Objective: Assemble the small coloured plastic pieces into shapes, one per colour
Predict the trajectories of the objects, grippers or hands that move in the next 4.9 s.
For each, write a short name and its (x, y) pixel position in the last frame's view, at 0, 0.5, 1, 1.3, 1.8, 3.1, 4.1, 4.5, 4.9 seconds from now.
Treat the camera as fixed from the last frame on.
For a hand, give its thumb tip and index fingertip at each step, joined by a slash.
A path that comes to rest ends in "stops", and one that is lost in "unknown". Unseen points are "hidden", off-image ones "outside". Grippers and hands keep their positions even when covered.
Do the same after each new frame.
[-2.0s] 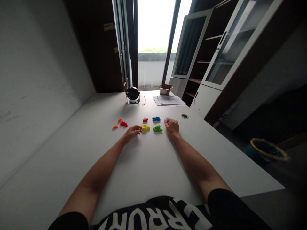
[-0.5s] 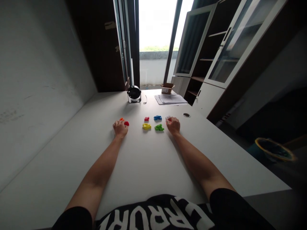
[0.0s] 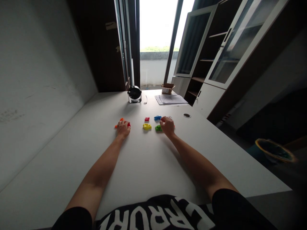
red plastic piece: (129, 125) (130, 126) (138, 129) (138, 128) (137, 129) (144, 129) stops
left hand: (129, 127)/(131, 124) (131, 126)/(131, 126) (137, 129)/(138, 129) (138, 129)/(137, 131) (138, 130)/(140, 127) (144, 131)/(144, 129) (143, 129)/(144, 130) (144, 130)/(144, 129) (143, 129)/(143, 127)
right hand: (162, 121)/(161, 121) (145, 134)/(145, 136) (145, 136)/(144, 136) (145, 136)/(144, 136) (145, 135)/(143, 136) (147, 130)/(146, 129) stops

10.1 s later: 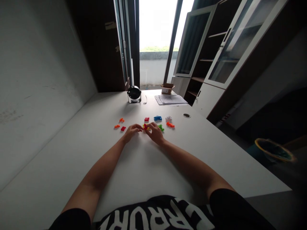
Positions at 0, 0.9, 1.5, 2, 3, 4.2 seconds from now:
red plastic piece: (145, 128) (149, 120) stops
red plastic piece: (123, 128) hidden hidden (133, 127) (141, 128) (141, 129)
left hand: (139, 130)/(142, 128) (130, 130)/(135, 127) (130, 129)/(134, 126) (135, 128)/(134, 125) (140, 132)/(141, 130) (141, 130)/(141, 128)
right hand: (146, 129)/(146, 128) (151, 120)/(150, 120) (150, 120)/(150, 120) (145, 124)/(145, 125) (143, 131)/(143, 129) (142, 132)/(142, 128)

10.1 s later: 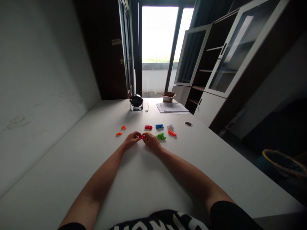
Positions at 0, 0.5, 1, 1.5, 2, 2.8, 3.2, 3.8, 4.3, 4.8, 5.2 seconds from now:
red plastic piece: (142, 137) (142, 137) (141, 137) (142, 134) (147, 124) stops
orange plastic piece: (118, 134) (118, 134) (118, 134) (118, 134) (118, 134) (118, 134) hidden hidden hidden (135, 141) (138, 141)
orange plastic piece: (124, 128) (124, 128) (124, 128) (124, 128) (124, 128) (124, 128) (124, 128) (125, 128) (135, 139) (136, 140) (138, 141)
left hand: (142, 138)/(142, 137) (142, 138)/(142, 137) (141, 138)/(141, 137) (140, 138)/(141, 135) (140, 138)/(141, 135) (137, 136)/(139, 135) (128, 135)/(126, 130) (130, 133)/(129, 129) (134, 141)/(138, 138) (136, 141)/(139, 139) (138, 143)/(140, 141)
right hand: (143, 139)/(142, 136) (143, 139)/(142, 136) (143, 139)/(142, 137) (143, 138)/(143, 136) (148, 127)/(147, 125) (147, 126)/(146, 124) (145, 139)/(144, 140) (143, 147)/(142, 148) stops

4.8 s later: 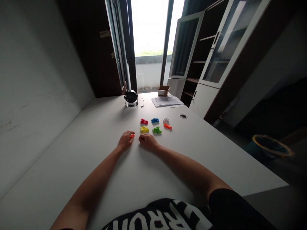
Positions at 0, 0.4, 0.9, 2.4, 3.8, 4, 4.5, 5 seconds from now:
orange plastic piece: (132, 135) (135, 137) (138, 139) (139, 137) stops
right hand: (141, 140)/(140, 141) (141, 140)/(140, 141) (141, 139)/(141, 140) (140, 139)/(139, 137) (140, 140)/(138, 134) (140, 140)/(138, 133) (140, 139)/(139, 138) (140, 139)/(139, 136)

